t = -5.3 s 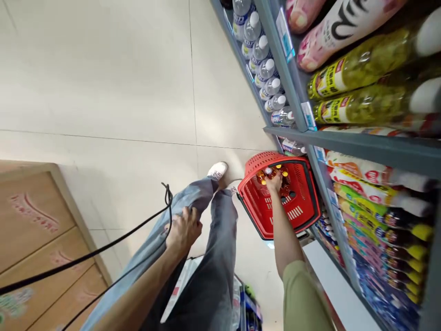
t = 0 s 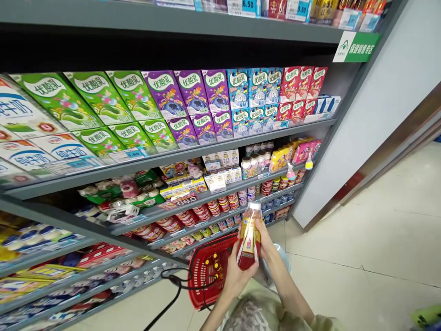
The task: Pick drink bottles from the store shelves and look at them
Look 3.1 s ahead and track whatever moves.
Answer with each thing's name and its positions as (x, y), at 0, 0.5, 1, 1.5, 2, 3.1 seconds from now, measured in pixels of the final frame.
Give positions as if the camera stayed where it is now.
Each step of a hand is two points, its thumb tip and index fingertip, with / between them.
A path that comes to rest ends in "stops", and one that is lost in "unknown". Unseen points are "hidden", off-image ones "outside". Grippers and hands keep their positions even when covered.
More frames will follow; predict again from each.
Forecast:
gold and red drink bottle with clear cap: (249, 237) (253, 237) (252, 240) (247, 238) (247, 239) (244, 245)
left hand: (256, 261)/(246, 241) (252, 259)/(248, 240) (242, 257)/(241, 238) (249, 258)/(238, 236) (247, 259)/(238, 236) unknown

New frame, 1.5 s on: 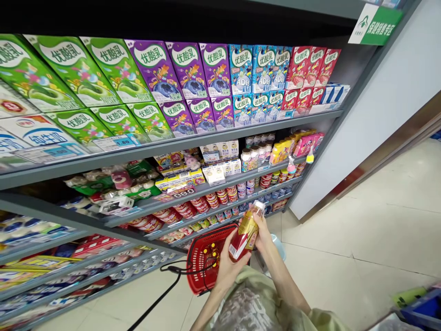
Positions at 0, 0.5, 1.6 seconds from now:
right hand: (251, 214)/(251, 207) (248, 216)/(251, 210) (251, 212)/(242, 209)

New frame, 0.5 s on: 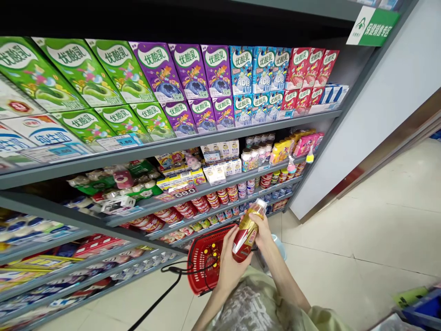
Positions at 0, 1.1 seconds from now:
right hand: (249, 214)/(251, 209) (252, 210)/(243, 208)

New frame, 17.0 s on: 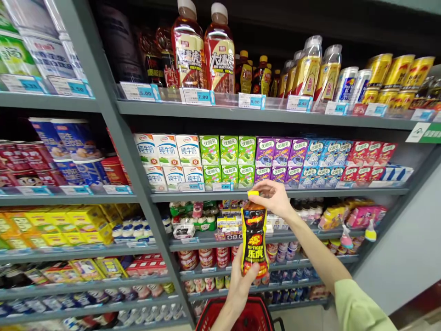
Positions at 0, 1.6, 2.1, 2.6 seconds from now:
Hi-Tiger bottle with yellow cap: (254, 235) hidden (235, 202) (239, 199)
right hand: (247, 201)/(251, 193) (254, 56)/(257, 46) (220, 191)/(218, 158) (222, 189)/(226, 160)

